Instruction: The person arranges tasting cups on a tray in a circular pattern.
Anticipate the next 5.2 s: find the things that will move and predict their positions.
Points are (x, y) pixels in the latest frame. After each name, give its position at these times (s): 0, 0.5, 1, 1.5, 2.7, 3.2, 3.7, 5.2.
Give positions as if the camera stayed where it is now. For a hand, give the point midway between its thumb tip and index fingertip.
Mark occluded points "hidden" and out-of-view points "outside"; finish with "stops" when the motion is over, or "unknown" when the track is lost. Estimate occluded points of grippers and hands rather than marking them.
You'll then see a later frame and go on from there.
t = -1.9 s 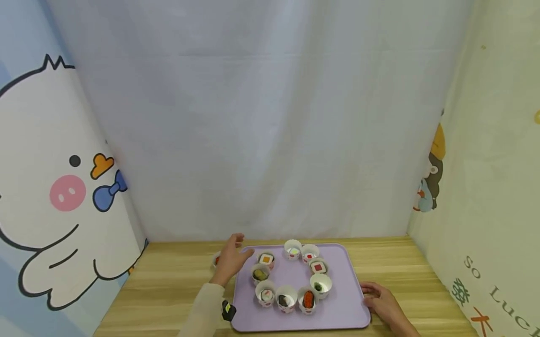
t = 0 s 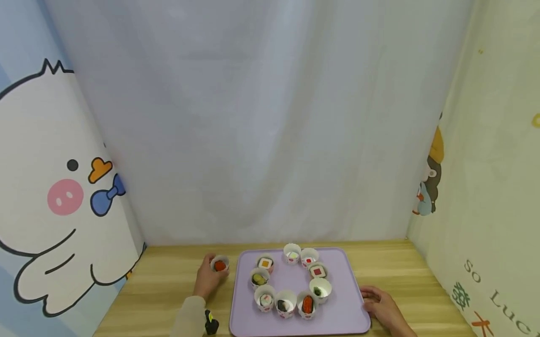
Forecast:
white paper cup with red food: (220, 266) (220, 266) (221, 254) (233, 248) (266, 239) (273, 242) (276, 242) (277, 253)
left hand: (221, 256) (221, 258) (224, 247) (234, 242) (266, 235) (272, 237) (275, 239) (268, 237)

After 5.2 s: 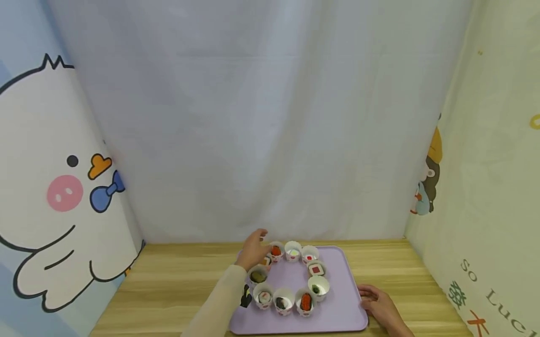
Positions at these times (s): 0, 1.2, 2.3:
left hand: (267, 235) (247, 259) (269, 267)
right hand: (350, 289) (354, 280) (304, 267)

